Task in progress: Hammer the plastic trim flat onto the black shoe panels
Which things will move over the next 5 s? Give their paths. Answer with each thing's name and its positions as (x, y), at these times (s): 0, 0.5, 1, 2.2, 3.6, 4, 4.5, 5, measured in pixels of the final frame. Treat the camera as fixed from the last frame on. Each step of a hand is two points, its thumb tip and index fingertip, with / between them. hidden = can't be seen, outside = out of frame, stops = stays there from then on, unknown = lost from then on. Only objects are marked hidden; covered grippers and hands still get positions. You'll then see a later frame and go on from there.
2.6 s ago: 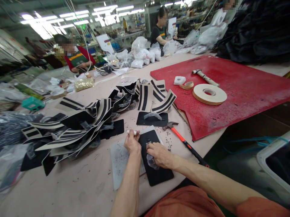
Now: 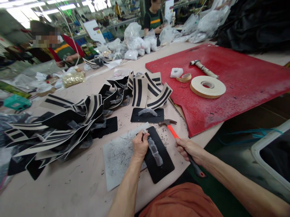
claw hammer with orange and black handle: (180, 143) (174, 133) (181, 136) (182, 139) (182, 139) (182, 139) (182, 139) (181, 144)
small white-wrapped punch tool: (145, 133) (146, 134) (145, 132) (123, 153) (128, 141) (138, 134) (141, 133) (144, 135)
black panel with plastic trim: (157, 154) (156, 156) (156, 155) outside hidden hidden hidden hidden
black panel with plastic trim: (147, 115) (147, 115) (147, 115) (147, 115) (151, 155) (152, 156) stops
left hand: (147, 133)/(148, 131) (147, 134)/(149, 135) (147, 134)/(149, 134) (123, 152)/(126, 153) (130, 141)/(130, 138) (140, 133)/(140, 131) (142, 134)/(143, 133) (146, 136)/(147, 134)
right hand: (175, 139)/(177, 145) (168, 134)/(175, 137) (177, 137)/(181, 142) outside (153, 159)/(148, 145) (154, 158)/(148, 148) (150, 159)/(148, 147) (176, 144)/(178, 145)

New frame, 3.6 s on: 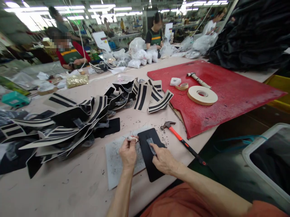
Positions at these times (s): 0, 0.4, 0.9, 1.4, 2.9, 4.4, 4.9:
small white-wrapped punch tool: (133, 139) (142, 133) (144, 133) (147, 135) (147, 135) (143, 132) (146, 134)
left hand: (135, 138)/(134, 137) (144, 132)/(143, 131) (146, 133)/(147, 133) (149, 136)/(150, 133) (149, 135)/(149, 136) (145, 132)/(145, 132) (148, 134)/(148, 133)
right hand: (155, 157)/(151, 144) (156, 156)/(151, 147) (153, 156)/(150, 146) (177, 144)/(178, 145) (157, 156)/(151, 156) (149, 147)/(152, 148) (180, 141)/(180, 138)

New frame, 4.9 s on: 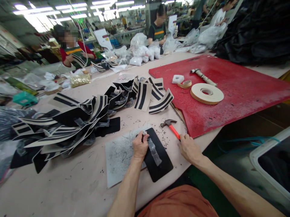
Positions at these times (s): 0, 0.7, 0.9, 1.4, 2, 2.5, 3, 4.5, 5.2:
claw hammer with orange and black handle: (181, 140) (174, 134) (185, 118) (179, 138) stops
small white-wrapped punch tool: (145, 134) (145, 135) (145, 133) (145, 134) (126, 137) (120, 150) (123, 148) (137, 132) (141, 132)
black panel with striped back and plastic trim: (163, 103) (163, 103) (163, 103) (163, 103) (163, 103) (163, 103) (161, 103) (151, 154) (154, 152)
left hand: (147, 134)/(147, 133) (147, 135)/(148, 136) (147, 135)/(148, 135) (147, 135)/(149, 135) (127, 135)/(129, 135) (123, 149)/(124, 148) (126, 148)/(125, 147) (139, 131)/(140, 131) (142, 133)/(143, 132)
right hand: (180, 142)/(181, 139) (169, 134)/(173, 137) (176, 129)/(178, 131) (177, 139)/(178, 138) (156, 145)/(148, 145) unknown

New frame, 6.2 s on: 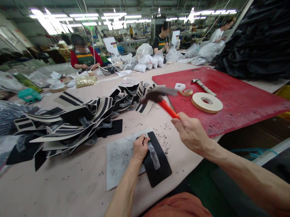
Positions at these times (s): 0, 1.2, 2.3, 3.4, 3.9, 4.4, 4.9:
claw hammer with orange and black handle: (177, 119) (180, 141) (180, 141) (180, 141) (179, 145) (172, 138) (175, 142)
small white-wrapped punch tool: (146, 137) (131, 135) (139, 135) (144, 138) stops
left hand: (148, 139)/(149, 139) (133, 131)/(134, 133) (141, 135)/(141, 135) (145, 139)/(145, 138) (145, 139)/(147, 138) stops
right hand: (172, 122)/(174, 127) (151, 154)/(147, 153) (147, 155)/(149, 146) (146, 159)/(147, 150) (176, 147)/(177, 148) (168, 139)/(173, 142) (173, 144)/(176, 147)

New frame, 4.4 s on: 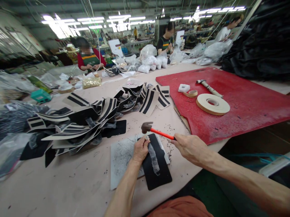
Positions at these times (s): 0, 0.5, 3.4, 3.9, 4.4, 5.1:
small white-wrapped punch tool: (147, 137) (147, 137) hidden (128, 151) (127, 150) (126, 148)
black panel with striped back and plastic trim: (162, 98) (162, 98) (162, 98) (162, 98) (155, 119) (155, 155)
right hand: (171, 140)/(177, 143) (176, 145)/(179, 148) (146, 98)/(146, 99) (147, 100)/(147, 99) (152, 124)/(150, 122) (161, 147)/(161, 139)

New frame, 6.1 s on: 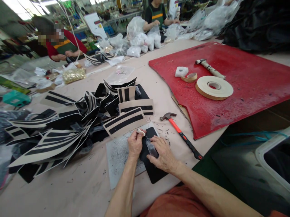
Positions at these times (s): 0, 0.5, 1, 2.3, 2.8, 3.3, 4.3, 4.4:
small white-wrapped punch tool: (141, 131) (142, 132) (145, 134) (145, 133) (123, 132) (134, 136) (144, 131) (144, 131)
left hand: (142, 132)/(143, 131) (144, 133)/(145, 132) (147, 136)/(148, 134) (147, 136)/(148, 136) (124, 129)/(125, 130) (137, 135)/(138, 135) (146, 131)/(146, 131) (146, 131)/(147, 131)
right hand: (149, 156)/(149, 145) (150, 157)/(150, 145) (177, 135)/(178, 137) (168, 141)/(164, 133) (154, 148)/(153, 147) (154, 146)/(153, 139) (148, 150)/(152, 142) (148, 151)/(152, 142)

